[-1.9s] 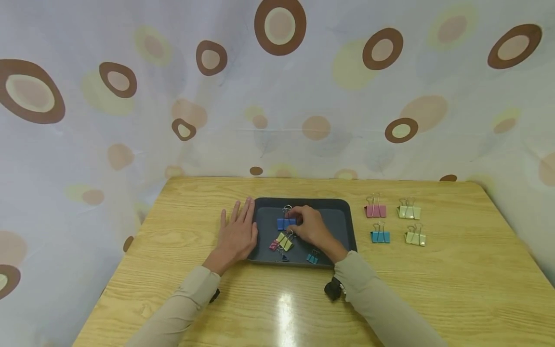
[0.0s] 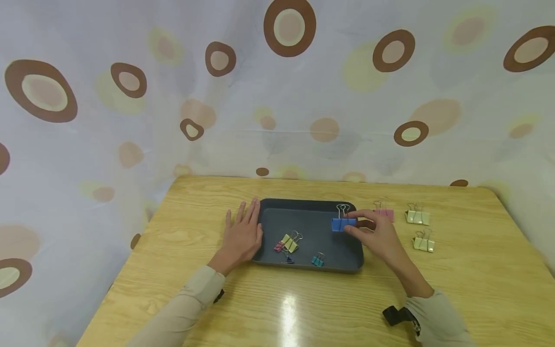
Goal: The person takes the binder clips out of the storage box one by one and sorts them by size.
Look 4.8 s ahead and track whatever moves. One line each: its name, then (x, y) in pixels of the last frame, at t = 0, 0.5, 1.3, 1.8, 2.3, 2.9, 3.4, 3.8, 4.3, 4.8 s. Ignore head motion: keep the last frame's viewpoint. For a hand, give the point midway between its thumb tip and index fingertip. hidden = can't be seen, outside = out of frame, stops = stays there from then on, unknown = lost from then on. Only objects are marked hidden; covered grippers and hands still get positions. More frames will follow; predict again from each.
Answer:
large blue binder clip: (343, 224) (372, 230) (408, 225) (424, 221) (444, 214) (453, 214) (452, 218) stops
right hand: (349, 221) (376, 225) (412, 223) (425, 218) (445, 213) (454, 211) (451, 213) (452, 214) (463, 210) (450, 216)

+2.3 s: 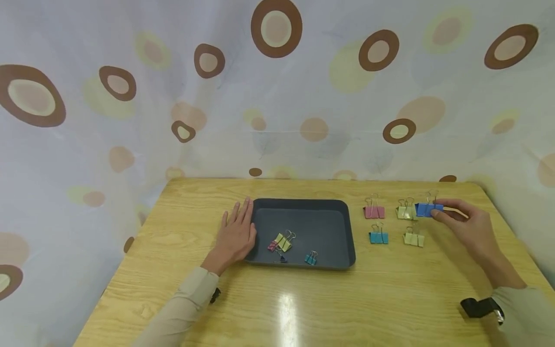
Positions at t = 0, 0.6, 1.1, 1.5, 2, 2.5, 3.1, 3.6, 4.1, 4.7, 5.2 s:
right hand: (433, 208) (442, 207) (440, 208) (440, 209) (450, 205) (438, 211) (401, 212) (370, 212) (337, 224) (307, 233) (295, 237)

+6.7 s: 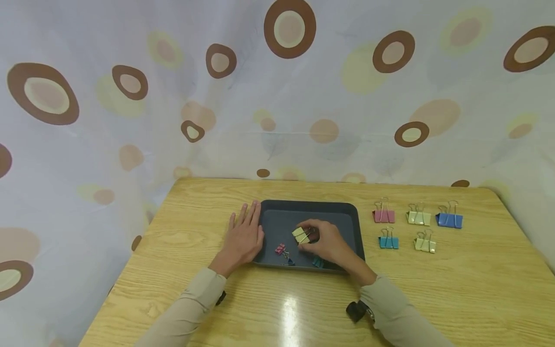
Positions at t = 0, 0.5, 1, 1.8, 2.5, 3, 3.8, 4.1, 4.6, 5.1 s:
medium yellow binder clip: (301, 235) (306, 233) (317, 234) (331, 238) (367, 240) (398, 248) (446, 243) (457, 246) stops
right hand: (304, 235) (309, 233) (325, 231) (341, 234) (375, 236) (404, 244) (454, 240) (463, 242) stops

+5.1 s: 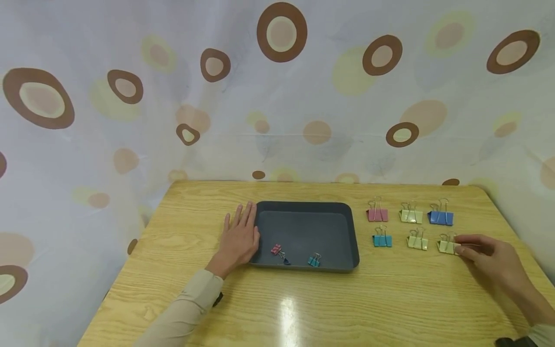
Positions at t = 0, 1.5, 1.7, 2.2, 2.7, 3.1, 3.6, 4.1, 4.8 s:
small teal binder clip: (314, 261) (314, 261) (314, 261) (314, 261) (313, 260) (310, 257) (308, 256) (309, 249) (330, 250)
right hand: (454, 241) (370, 242) (354, 244) (323, 250) (319, 257) (316, 253) (315, 253) (317, 246) (338, 246)

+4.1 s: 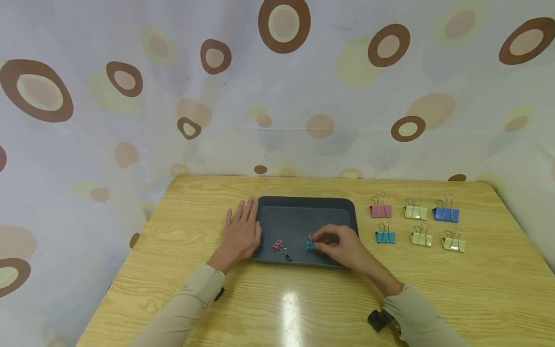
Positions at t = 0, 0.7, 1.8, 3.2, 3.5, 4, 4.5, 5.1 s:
small teal binder clip: (310, 245) (333, 247) (386, 256) (389, 261) stops
right hand: (319, 242) (340, 243) (393, 254) (398, 245) (381, 243) (347, 241) (315, 241) (298, 250)

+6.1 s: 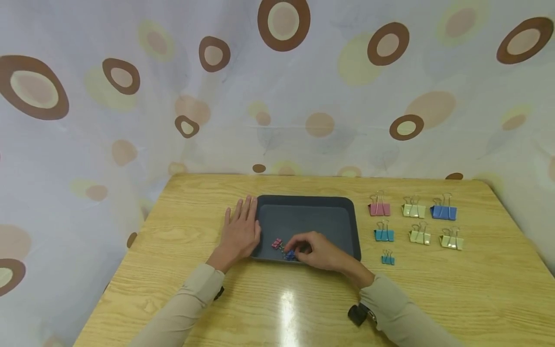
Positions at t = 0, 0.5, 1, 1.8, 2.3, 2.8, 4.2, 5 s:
small dark blue binder clip: (290, 255) (292, 252) (292, 245) (324, 252) (347, 255) (376, 256) (421, 263) (422, 266)
right hand: (296, 249) (299, 247) (298, 245) (328, 250) (352, 253) (379, 253) (426, 259) (426, 260)

